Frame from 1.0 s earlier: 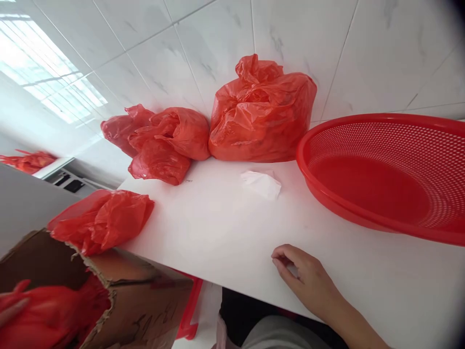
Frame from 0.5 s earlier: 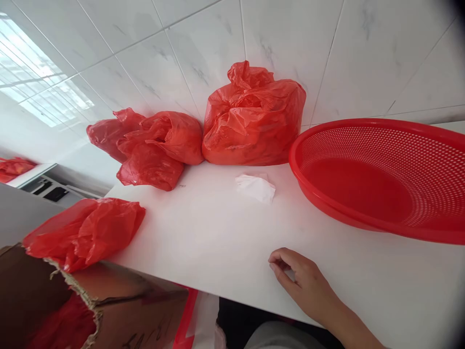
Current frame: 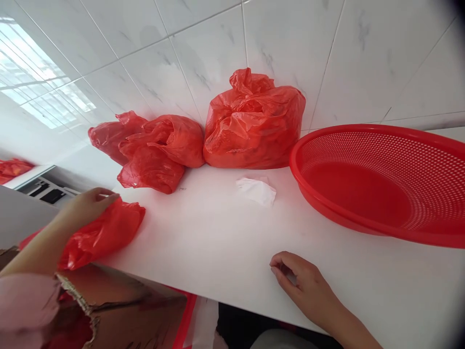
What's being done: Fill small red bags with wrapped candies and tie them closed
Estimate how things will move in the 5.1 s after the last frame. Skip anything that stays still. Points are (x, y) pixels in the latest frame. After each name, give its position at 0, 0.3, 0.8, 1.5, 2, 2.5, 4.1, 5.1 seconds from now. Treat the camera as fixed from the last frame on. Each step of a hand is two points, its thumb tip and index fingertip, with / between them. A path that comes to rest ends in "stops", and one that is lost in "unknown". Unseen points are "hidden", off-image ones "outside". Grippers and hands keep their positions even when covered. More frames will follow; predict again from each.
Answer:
red plastic bag stuffed with spare bags: (151, 170) (153, 168) (139, 155) (217, 188) (236, 208) (224, 193) (199, 188) (180, 184)
small red plastic bag: hidden hidden hidden hidden hidden (272, 222) (297, 337) (297, 337)
left hand: (127, 190)/(116, 196) (155, 177)/(142, 175) (126, 149)/(121, 155) (187, 182)/(182, 175) (211, 200)/(214, 182) (207, 188)/(210, 180) unknown
right hand: (276, 267)/(275, 276) (275, 263)/(275, 274) (273, 263)/(273, 274) (278, 261)/(274, 267) (261, 235)/(261, 204) (288, 234)/(279, 236) (317, 252)/(312, 250) (212, 208)/(214, 212)

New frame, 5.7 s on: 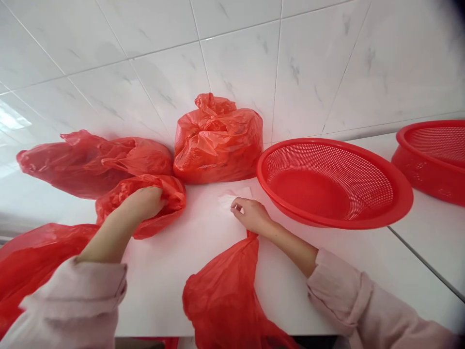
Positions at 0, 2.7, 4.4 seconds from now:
small red plastic bag: (225, 296) (225, 296) (233, 258)
red plastic colander: (333, 183) (329, 179) outside
red plastic colander: (432, 160) hidden (342, 176)

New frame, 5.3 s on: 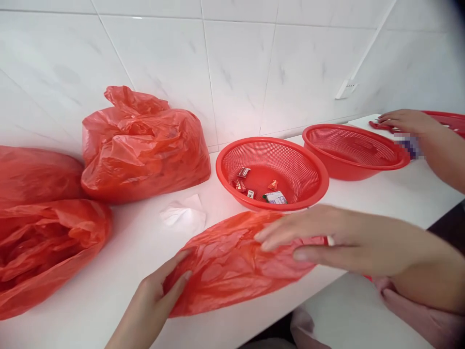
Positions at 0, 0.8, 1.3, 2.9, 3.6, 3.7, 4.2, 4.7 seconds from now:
small red plastic bag: (240, 260) (244, 274) (213, 261) (216, 265) (215, 261) (216, 262) (214, 263) (212, 260)
white and green snack packet: (275, 198) (252, 182) (232, 237) (226, 241) stops
red candy with white label: (250, 194) (250, 194) (250, 194) (244, 187) (197, 268) stops
red and gold wrapped candy: (239, 185) (239, 185) (239, 185) (239, 185) (239, 185) (239, 182) (237, 173) (203, 255)
left hand: (190, 268)/(192, 248) (194, 267)/(202, 239) (187, 264)/(176, 227) (179, 264)/(175, 226) (174, 261)/(169, 225) stops
right hand: (291, 246)/(262, 244) (253, 194)/(251, 192) (238, 247)/(233, 229) (249, 191)/(246, 192) (231, 174)/(226, 174) (240, 185)/(235, 181) (237, 168)/(233, 166) (207, 202)/(200, 204)

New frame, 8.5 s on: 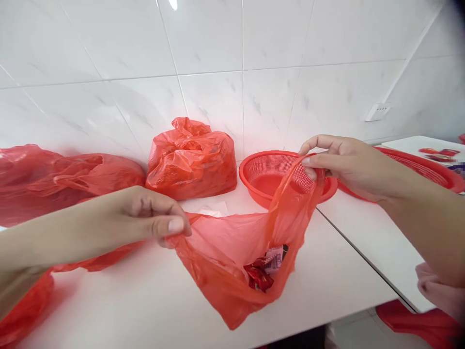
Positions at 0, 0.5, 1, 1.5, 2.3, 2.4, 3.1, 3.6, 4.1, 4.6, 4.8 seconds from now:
small red plastic bag: (243, 262) (257, 244) (231, 249) (223, 245) (231, 256) (229, 256) (240, 263) (260, 277) (231, 250) (243, 270) (242, 273)
right hand: (302, 161)/(303, 161) (309, 159)/(306, 158) (240, 192)/(241, 191) (248, 194)/(241, 188) (249, 205)/(246, 219) (263, 203)/(262, 219) (272, 202)/(273, 213) (229, 221)/(225, 227) (252, 245)/(250, 241) (250, 256)/(248, 248) (250, 257)/(248, 246)

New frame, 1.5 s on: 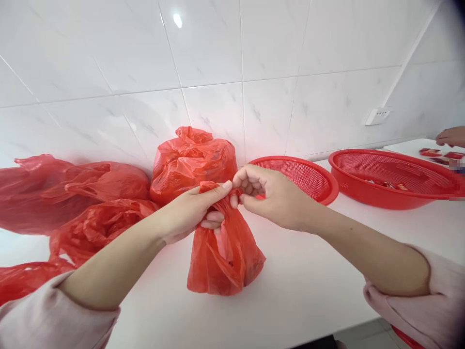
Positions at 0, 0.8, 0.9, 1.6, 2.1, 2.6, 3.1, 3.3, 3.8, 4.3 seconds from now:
small red plastic bag: (224, 250) (232, 261) (231, 262) (242, 269) (261, 283) (233, 255) (245, 277) (244, 279) (243, 303) (248, 305)
left hand: (233, 181)/(234, 209) (230, 215)/(243, 204) (221, 221)/(230, 216) (187, 244)/(208, 259) (241, 242)/(243, 259) (240, 248)/(240, 247) (241, 256)/(240, 254) (240, 255)/(245, 250) (242, 281)/(247, 270) (227, 264)/(233, 264)
right hand: (248, 200)/(241, 195) (249, 211)/(247, 225) (263, 209)/(262, 225) (273, 208)/(274, 219) (230, 227)/(227, 233) (253, 251)/(252, 247) (251, 263)/(249, 254) (252, 263)/(249, 252) (254, 276)/(256, 281) (268, 289)/(265, 296)

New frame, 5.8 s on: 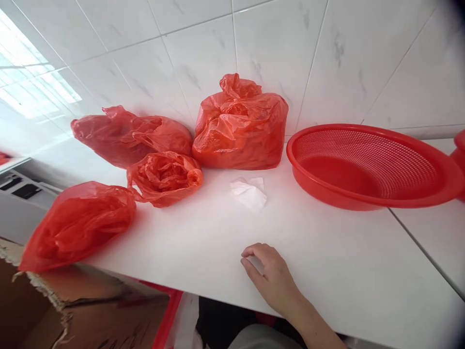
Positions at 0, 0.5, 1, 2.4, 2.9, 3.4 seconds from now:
small red plastic bag: hidden hidden hidden (191, 167) (258, 239) (257, 245)

